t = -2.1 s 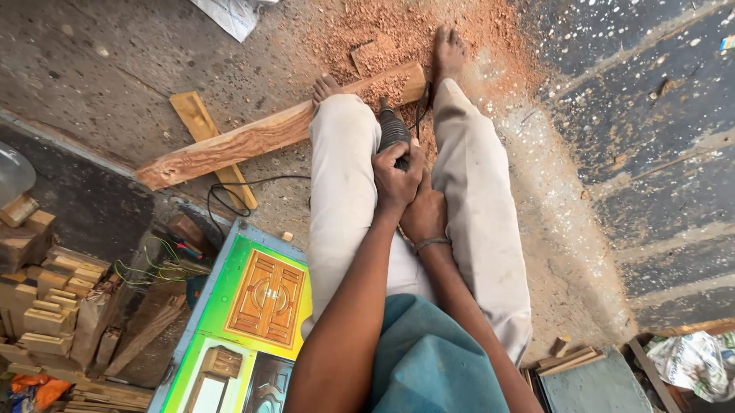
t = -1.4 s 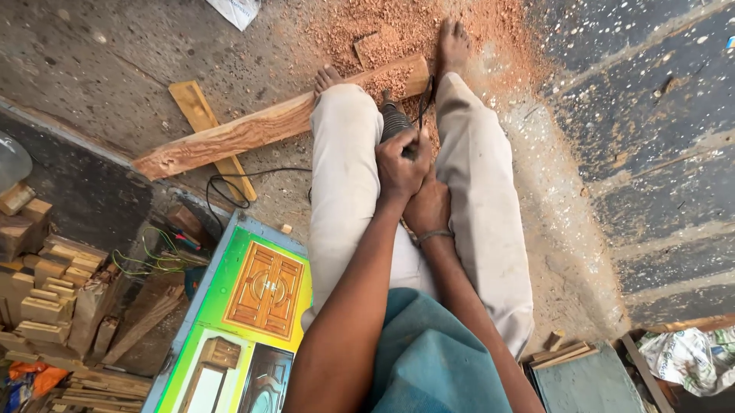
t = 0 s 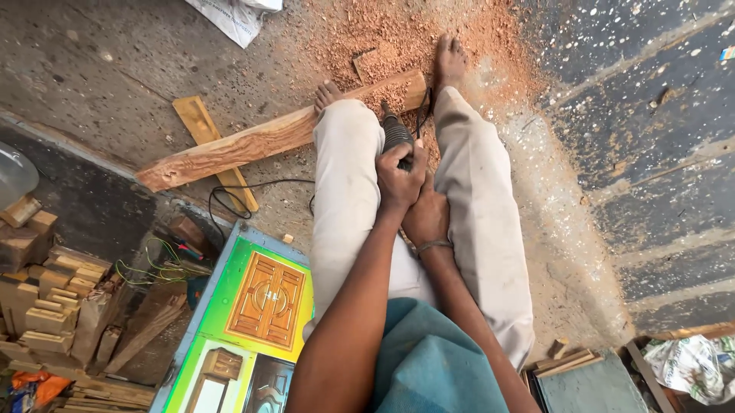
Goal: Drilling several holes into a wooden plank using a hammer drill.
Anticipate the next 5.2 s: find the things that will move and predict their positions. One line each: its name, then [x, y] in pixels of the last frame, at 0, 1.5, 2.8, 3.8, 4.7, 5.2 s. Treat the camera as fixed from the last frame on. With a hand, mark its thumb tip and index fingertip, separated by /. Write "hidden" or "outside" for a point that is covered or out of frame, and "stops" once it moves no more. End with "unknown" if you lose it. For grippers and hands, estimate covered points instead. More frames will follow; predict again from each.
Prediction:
left hand: [420, 142]/[415, 159] [422, 133]/[419, 150] [420, 131]/[420, 148] [423, 132]/[417, 151] [422, 131]/[416, 148] [424, 132]/[420, 144]

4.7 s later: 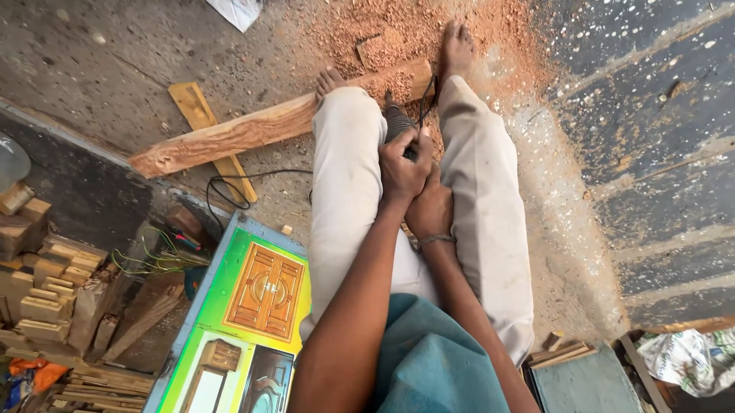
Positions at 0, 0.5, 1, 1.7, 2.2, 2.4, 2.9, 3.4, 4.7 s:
black and teal hammer drill: [407, 145] [406, 148] [406, 146] [406, 146] [401, 151] [400, 149] [401, 154] [397, 156] [391, 173]
left hand: [426, 135]/[420, 152] [427, 135]/[423, 148] [425, 138]/[423, 153] [416, 139]/[413, 155] [414, 138]/[413, 156] [415, 139]/[413, 158] [415, 139]/[412, 158] [407, 140]/[408, 156] [380, 136]/[376, 141]
right hand: [407, 187]/[429, 170] [407, 187]/[431, 164] [405, 189]/[431, 167] [407, 190]/[432, 159] [407, 189]/[428, 161] [406, 188]/[428, 162] [406, 186]/[427, 158] [406, 188]/[429, 158] [399, 227]/[415, 170]

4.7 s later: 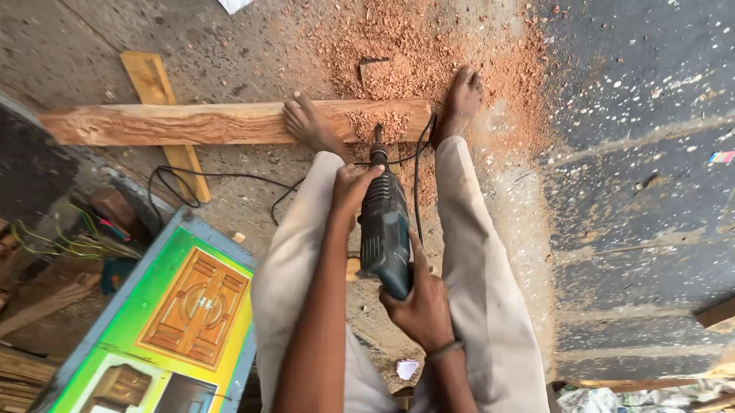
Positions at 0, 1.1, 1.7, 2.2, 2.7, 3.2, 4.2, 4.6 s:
black and teal hammer drill: [384, 215] [369, 254] [345, 245] [291, 239] [306, 232] [311, 233] [329, 230] [329, 237]
long reddish wooden plank: [239, 123] [239, 123] [239, 123] [239, 123] [239, 123] [239, 123] [298, 116] [271, 127]
left hand: [375, 164]/[368, 165] [385, 181]/[381, 182] [339, 214]/[337, 209] [286, 230]/[300, 243] [275, 208]/[293, 219] [283, 209]/[301, 222] [297, 208]/[312, 218] [300, 215]/[313, 226]
right hand: [387, 290]/[418, 226] [381, 358]/[404, 308] [406, 163]/[418, 129] [384, 111]/[397, 100] [378, 128]/[404, 106] [349, 148]/[350, 120] [433, 104]/[423, 94] [429, 95]/[437, 87]

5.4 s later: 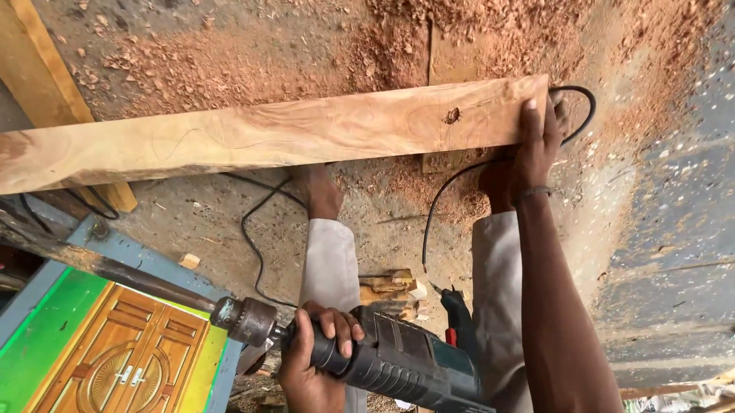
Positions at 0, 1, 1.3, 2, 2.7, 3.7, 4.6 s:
black and teal hammer drill: [358, 352] [355, 352] [357, 349] [341, 356] [351, 351] [349, 351] [352, 346]
long reddish wooden plank: [247, 138] [235, 149] [235, 137] [160, 157] [146, 129] [147, 131] [180, 91]
left hand: [293, 310]/[321, 329] [302, 309]/[326, 331] [303, 307]/[328, 328] [289, 322]/[313, 338] [303, 320]/[326, 340] [311, 319]/[327, 337] [324, 317]/[332, 325]
right hand: [532, 110]/[539, 92] [479, 137]/[474, 115] [534, 74]/[535, 77] [499, 92]/[537, 89] [374, 127]/[364, 78] [423, 168]/[426, 103] [355, 110]/[327, 42]

